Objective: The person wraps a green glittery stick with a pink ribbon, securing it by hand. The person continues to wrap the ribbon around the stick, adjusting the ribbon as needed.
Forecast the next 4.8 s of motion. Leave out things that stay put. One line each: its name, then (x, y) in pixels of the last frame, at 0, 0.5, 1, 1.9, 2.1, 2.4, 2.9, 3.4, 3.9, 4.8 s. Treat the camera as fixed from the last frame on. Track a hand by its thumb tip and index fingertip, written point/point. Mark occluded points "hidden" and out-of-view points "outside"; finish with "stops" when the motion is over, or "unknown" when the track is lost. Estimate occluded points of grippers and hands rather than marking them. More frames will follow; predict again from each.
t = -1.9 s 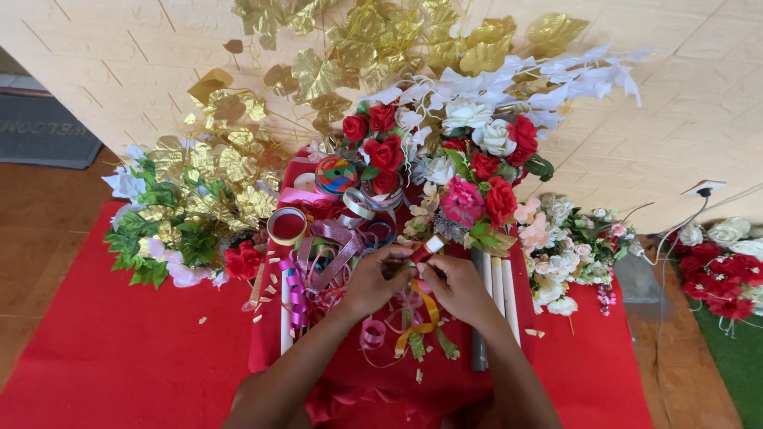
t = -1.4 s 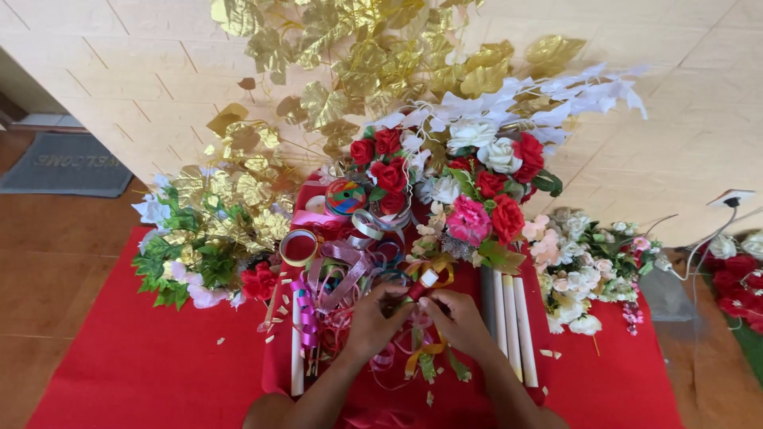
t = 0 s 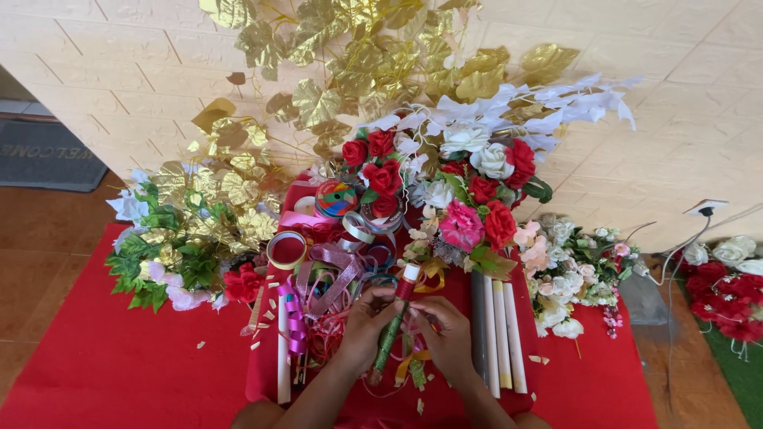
green glittery stick with dark pink ribbon wrap: (393, 324) (391, 324) (398, 306) (374, 315) (400, 289) (401, 286) (393, 299) (384, 306) (387, 303) (392, 305)
left hand: (399, 305)/(396, 295) (398, 304)/(397, 293) (406, 313)/(401, 294) (402, 328)/(407, 305) (416, 332)/(412, 319) (423, 329)/(415, 298) (413, 322)/(412, 305) (414, 322)/(417, 310) (417, 328)/(417, 321) (417, 330)/(418, 317)
right hand: (412, 313)/(409, 305) (422, 309)/(417, 299) (417, 316)/(415, 307) (404, 332)/(407, 323) (431, 312)/(434, 305) (433, 311)/(432, 308) (420, 320)/(419, 319) (419, 319)/(418, 313) (418, 317)/(418, 312) (424, 320)/(415, 309)

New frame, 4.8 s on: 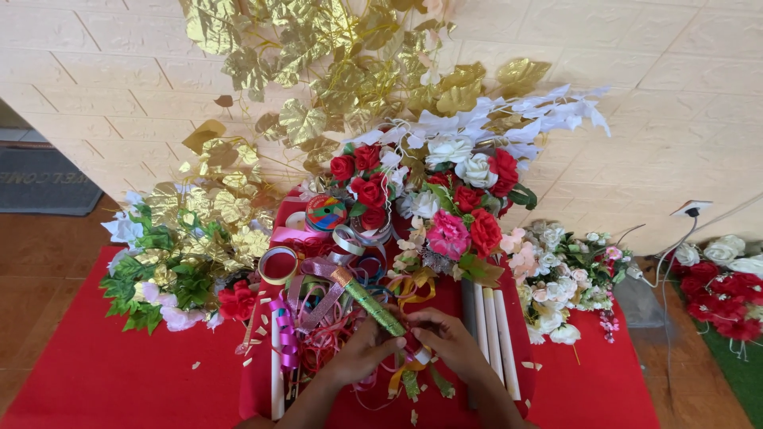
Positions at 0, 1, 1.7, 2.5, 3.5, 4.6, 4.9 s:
green glittery stick with dark pink ribbon wrap: (381, 315) (376, 312) (381, 314) (390, 322) (394, 328) stops
left hand: (405, 339)/(407, 326) (398, 333)/(400, 312) (404, 339)/(409, 318) (403, 346)/(412, 320) (403, 354)/(413, 321) (402, 356)/(409, 335) (403, 354)/(412, 326)
right hand: (414, 329)/(406, 319) (406, 340)/(402, 327) (407, 334)/(401, 326) (415, 336)/(404, 340) (410, 348)/(405, 346) (415, 345)/(408, 334) (416, 351)/(406, 347)

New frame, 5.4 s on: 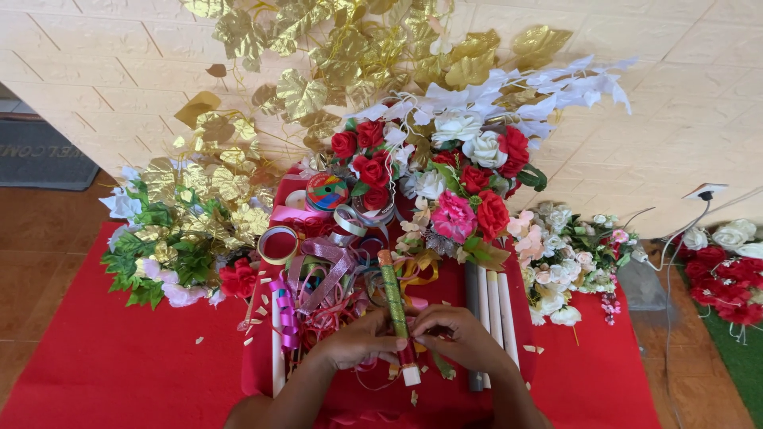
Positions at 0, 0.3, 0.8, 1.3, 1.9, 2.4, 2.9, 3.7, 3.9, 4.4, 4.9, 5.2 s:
green glittery stick with dark pink ribbon wrap: (397, 316) (398, 316) (399, 313) (397, 314) (393, 310) (395, 311) (391, 307) (386, 299) (386, 300) (384, 298) stops
left hand: (406, 341)/(417, 311) (407, 343)/(419, 312) (411, 342)/(420, 311) (408, 343)/(418, 310) (405, 338)/(418, 304) (407, 338)/(416, 306) (405, 333)/(414, 301) (401, 328)/(406, 283) (401, 328)/(406, 285) (398, 327)/(404, 284) (399, 315)/(395, 274) (407, 324)/(405, 282)
right hand: (416, 339)/(410, 338) (416, 340)/(411, 337) (414, 337)/(416, 338) (411, 336)/(416, 329) (415, 329)/(417, 324) (408, 328)/(412, 326) (412, 334)/(404, 325) (417, 325)/(403, 320) (416, 326)/(405, 319) (418, 325)/(402, 320) (426, 301)/(416, 296) (410, 313)/(408, 316)

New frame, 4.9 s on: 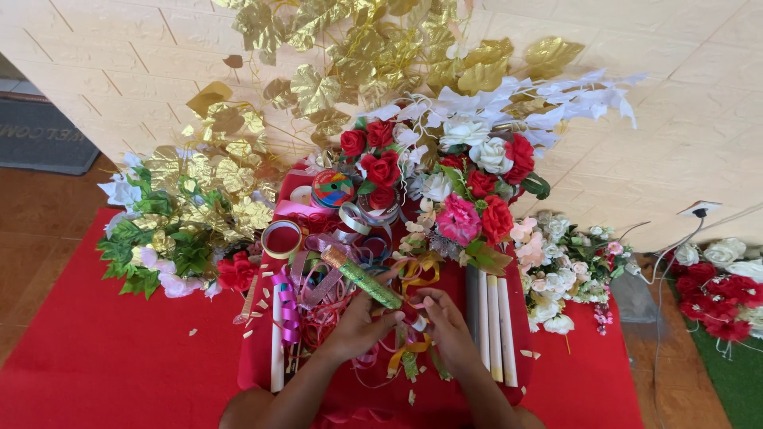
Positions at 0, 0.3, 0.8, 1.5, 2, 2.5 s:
green glittery stick with dark pink ribbon wrap: (378, 292) (381, 296) (390, 287) (394, 281) (392, 282) (398, 286)
left hand: (401, 313)/(398, 272) (408, 322)/(408, 280) (414, 326)/(400, 272) (410, 312)/(406, 323) (409, 312)/(403, 324) (415, 314)/(410, 320)
right hand: (427, 300)/(417, 295) (411, 311)/(409, 315) (414, 308)/(412, 315) (417, 303)/(417, 304) (419, 303)/(419, 307) (430, 299)/(429, 306)

